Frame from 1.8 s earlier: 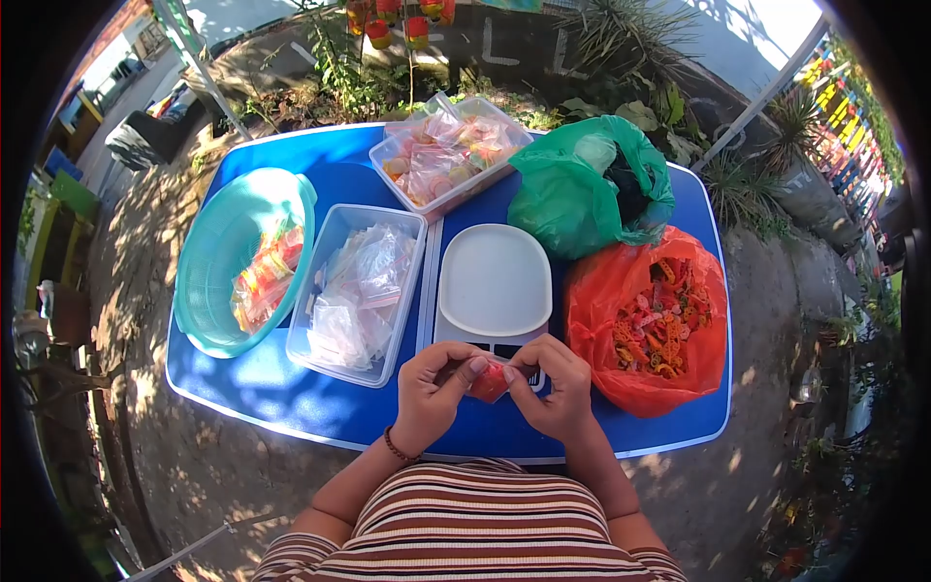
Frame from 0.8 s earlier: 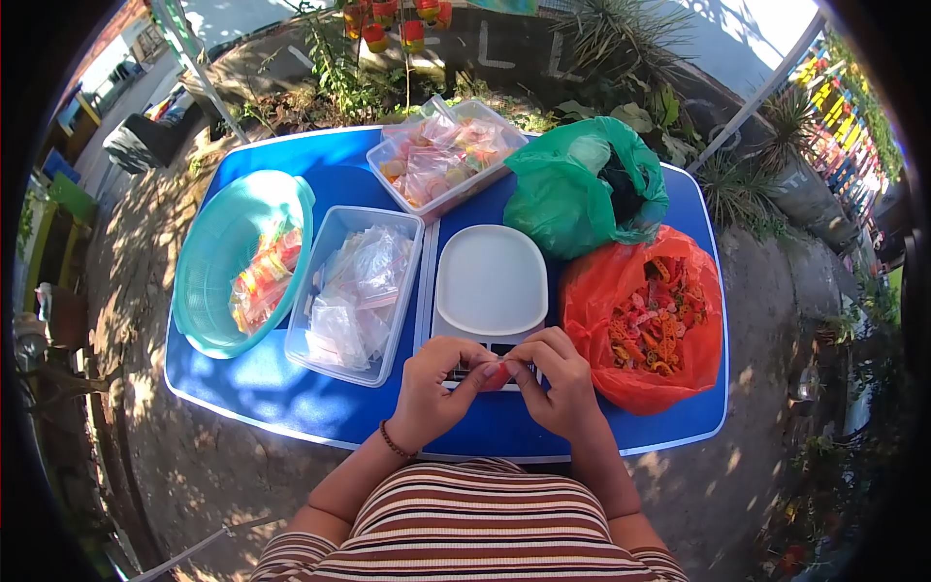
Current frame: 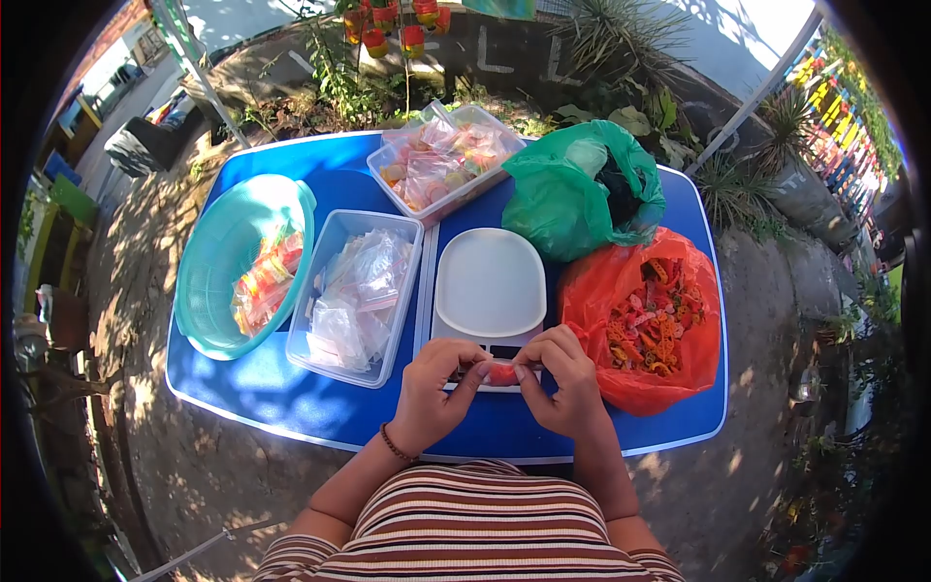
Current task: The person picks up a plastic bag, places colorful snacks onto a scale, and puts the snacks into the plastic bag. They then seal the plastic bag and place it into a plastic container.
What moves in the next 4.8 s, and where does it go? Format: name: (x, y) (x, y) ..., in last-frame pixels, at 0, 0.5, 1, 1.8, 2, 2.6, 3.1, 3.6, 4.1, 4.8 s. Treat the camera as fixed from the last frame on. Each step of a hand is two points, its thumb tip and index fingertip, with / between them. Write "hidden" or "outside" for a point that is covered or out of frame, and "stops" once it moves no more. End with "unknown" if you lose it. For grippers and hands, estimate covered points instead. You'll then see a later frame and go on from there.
small zip bag filled with red snacks: (500, 374) (499, 375) (501, 377) (343, 361) (269, 327) hidden hidden hidden hidden hidden
left hand: (486, 368)/(483, 359) (482, 372)/(477, 366) (493, 370)/(492, 351) (342, 376)/(324, 356) (273, 343)/(257, 333) (342, 345)/(331, 316) (580, 383)/(600, 350) (590, 393)/(604, 364) (585, 393)/(598, 363) (570, 387)/(585, 363)
right hand: (519, 372)/(523, 365) (514, 372)/(521, 366) (515, 371)/(518, 359) (358, 358)/(356, 339) (286, 324)/(275, 304) (372, 351)/(357, 326) (614, 369)/(619, 355) (632, 358)/(637, 345) (662, 323)/(666, 310) (653, 316)/(660, 308)

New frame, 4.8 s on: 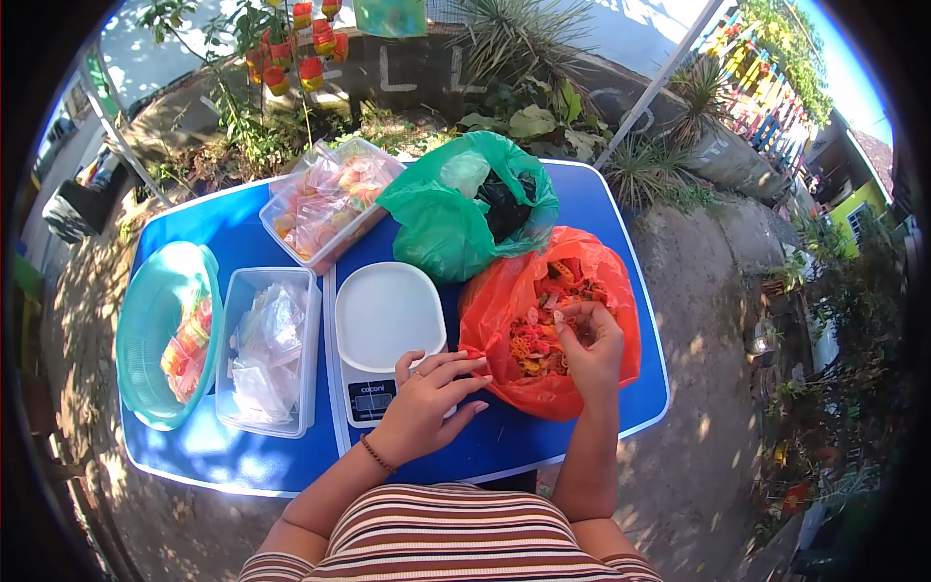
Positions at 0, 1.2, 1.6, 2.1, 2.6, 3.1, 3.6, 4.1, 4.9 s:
white lattice snack piece: (559, 319) (372, 335) stops
curved yellow snack piece: hidden hidden hidden hidden hidden hidden hidden (548, 313) (381, 322)
left hand: (478, 410)/(488, 384) (385, 398)/(384, 373) (484, 412)/(498, 381) (493, 416)/(506, 387) (484, 417)/(495, 389) (481, 417)/(491, 390) (478, 419)/(486, 393) (474, 418)/(483, 393) (368, 383)/(362, 359)
right hand: (557, 321)/(563, 313) (417, 339)/(412, 328) (557, 356)/(558, 343) (556, 335)/(557, 316) (539, 323)/(540, 304) (571, 323)/(572, 316) (552, 290)/(557, 281) (551, 338)/(557, 329) (399, 343)/(398, 328)

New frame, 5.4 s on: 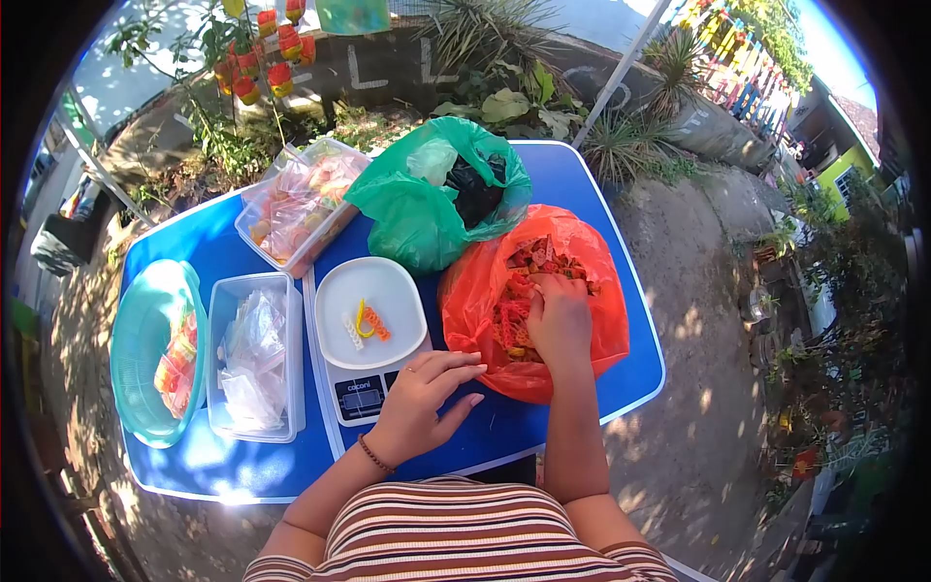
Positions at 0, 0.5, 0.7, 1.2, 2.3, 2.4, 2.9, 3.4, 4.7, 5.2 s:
small clear zip bag: hidden hidden hidden hidden hidden hidden hidden hidden (250, 396) (335, 428)
red lattice snack piece: hidden (543, 281) (561, 276) (400, 347) (379, 315) stops
right hand: (532, 293)/(533, 281) (535, 289)/(532, 279) (554, 282)/(546, 279) (403, 348)/(401, 337) (401, 417)/(397, 402) (400, 422)/(396, 406) (400, 423)/(397, 407) (397, 421)/(394, 405) (283, 397)/(264, 394) (353, 433)/(344, 421)

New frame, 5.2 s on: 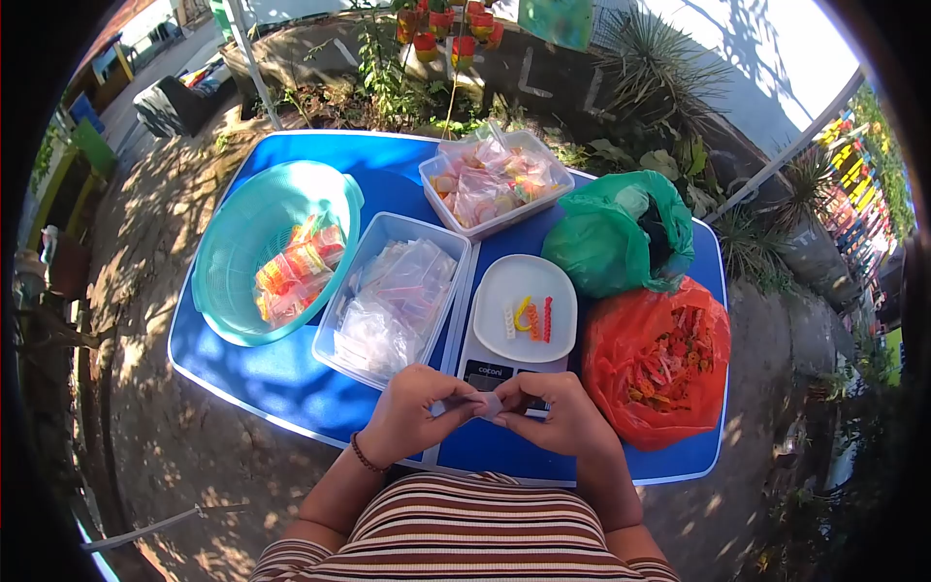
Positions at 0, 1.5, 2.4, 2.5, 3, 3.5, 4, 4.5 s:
small clear zip bag: (487, 404) (511, 407) (490, 397) (488, 396) (506, 408) (513, 412) (516, 416) (505, 414)
curved yellow snack piece: (521, 313) (521, 313) (521, 316) (525, 316) (523, 393) (532, 383) (524, 394) (501, 421)
left hand: (477, 402)/(476, 378) (511, 424)/(509, 404) (493, 388)/(500, 378) (492, 389)/(494, 380) (507, 413)/(505, 395) (519, 414)/(518, 398) (518, 416)/(520, 398) (509, 397)/(514, 382)
right hand: (500, 415)/(498, 400) (516, 415)/(532, 403) (523, 340)/(527, 322) (524, 343)/(530, 328) (557, 387)/(543, 384) (554, 377)/(551, 368) (537, 403)/(540, 389) (524, 413)/(525, 391)

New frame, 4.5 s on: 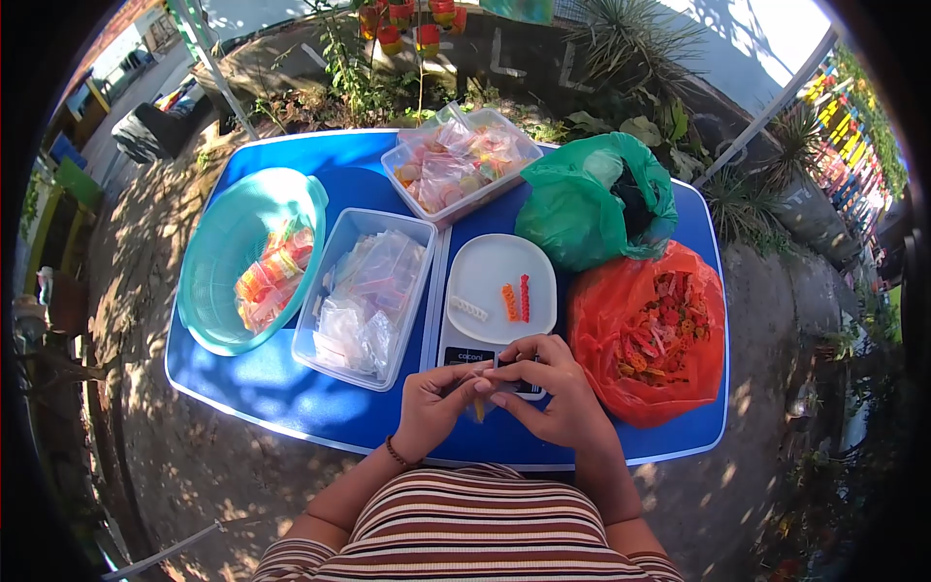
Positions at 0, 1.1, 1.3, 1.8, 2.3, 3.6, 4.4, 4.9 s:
small clear zip bag: (480, 400) (488, 379) (497, 385) (491, 393) (495, 405) (484, 401) (468, 371) (487, 384)
orange lattice snack piece: (511, 301) (511, 301) (511, 301) (511, 301) (511, 301) (511, 301) (496, 338) (491, 366)
curved yellow snack piece: (479, 407) (508, 366) (511, 370) (528, 359) (513, 391) (482, 415) (480, 405) (479, 399)
left hand: (484, 383)/(490, 366) (490, 389)/(486, 372) (501, 399)/(500, 371) (500, 396)/(497, 370) (506, 411)/(511, 391) (493, 383)/(502, 377) (471, 368)/(473, 359) (493, 381)/(493, 368)
right hand: (498, 398)/(497, 375) (519, 374)/(523, 361) (517, 380)/(524, 365) (530, 371)/(533, 356) (523, 382)/(522, 367) (502, 403)/(496, 389) (520, 340)/(510, 321) (513, 365)/(512, 355)

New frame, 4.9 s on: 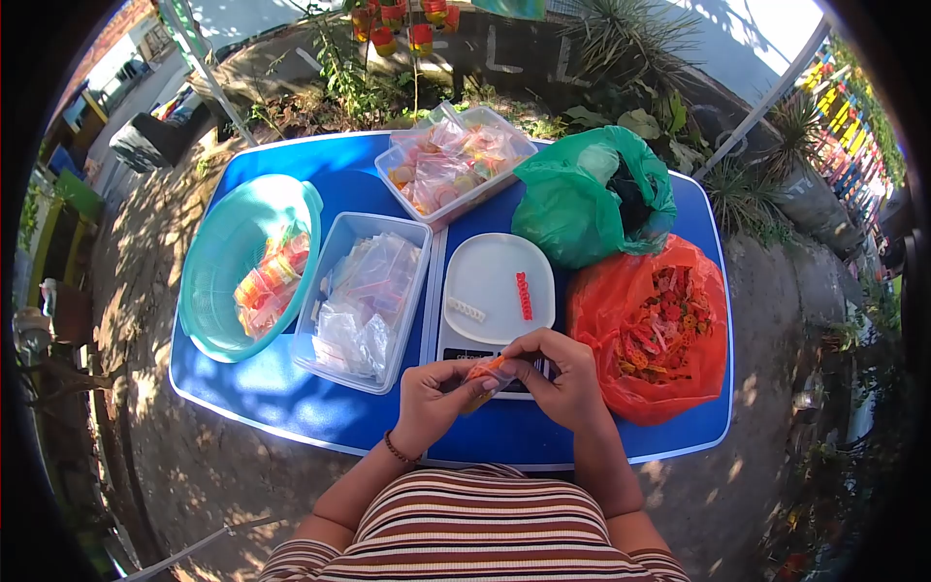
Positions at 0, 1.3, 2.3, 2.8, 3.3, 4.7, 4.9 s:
white lattice snack piece: (465, 310) (465, 310) (465, 310) (465, 310) (465, 310) (505, 366) (493, 374)
red lattice snack piece: (524, 295) (524, 292) (524, 341) (493, 362) (482, 385) hidden hidden
right hand: (509, 366)/(508, 356) (525, 334)/(520, 308) (526, 344)/(542, 311) (504, 357)/(506, 351) (493, 370)/(490, 361) (511, 365)/(519, 356) (503, 371)/(507, 363)

